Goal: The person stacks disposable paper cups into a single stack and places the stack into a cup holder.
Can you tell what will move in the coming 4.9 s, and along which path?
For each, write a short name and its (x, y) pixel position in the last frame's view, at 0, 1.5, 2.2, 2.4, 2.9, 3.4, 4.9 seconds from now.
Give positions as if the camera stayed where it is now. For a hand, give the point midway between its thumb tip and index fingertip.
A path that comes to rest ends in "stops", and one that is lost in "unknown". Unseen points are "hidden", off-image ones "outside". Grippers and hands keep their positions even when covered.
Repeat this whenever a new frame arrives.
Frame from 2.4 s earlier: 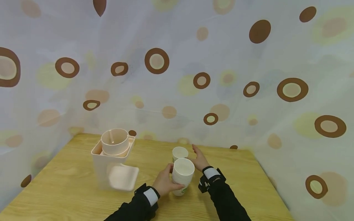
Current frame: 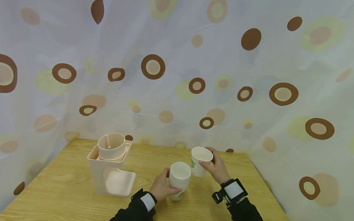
single white paper cup: (201, 161) (188, 161) (181, 164) (180, 165) (181, 166) (181, 167) (181, 170)
right hand: (205, 153) (192, 154) (186, 157) (186, 158) (186, 160) (186, 161) (185, 166)

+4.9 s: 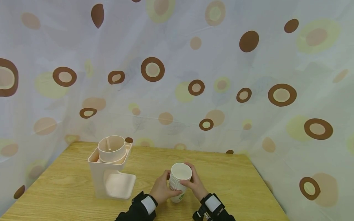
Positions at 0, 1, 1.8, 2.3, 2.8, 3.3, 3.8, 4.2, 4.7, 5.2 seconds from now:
stack of white paper cups: (179, 184) (180, 181) (178, 178) (165, 164) (155, 154) (150, 149) (136, 141) (122, 130) (111, 124) (110, 127)
left hand: (183, 179) (182, 179) (181, 178) (170, 166) (161, 156) (154, 152) (141, 144) (129, 136) (119, 129) (118, 132)
right hand: (185, 168) (186, 169) (187, 173) (189, 177) (188, 177) (185, 178) stops

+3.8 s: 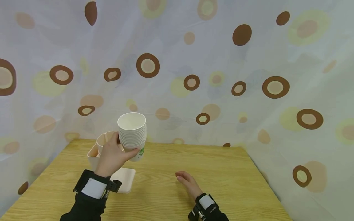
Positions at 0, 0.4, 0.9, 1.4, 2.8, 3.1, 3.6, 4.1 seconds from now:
stack of white paper cups: (133, 136) (119, 125) (109, 120) (108, 123) (111, 131) (111, 131) stops
left hand: (138, 139) (127, 131) (116, 124) (115, 128) (117, 138) (117, 134) (116, 127) (116, 132)

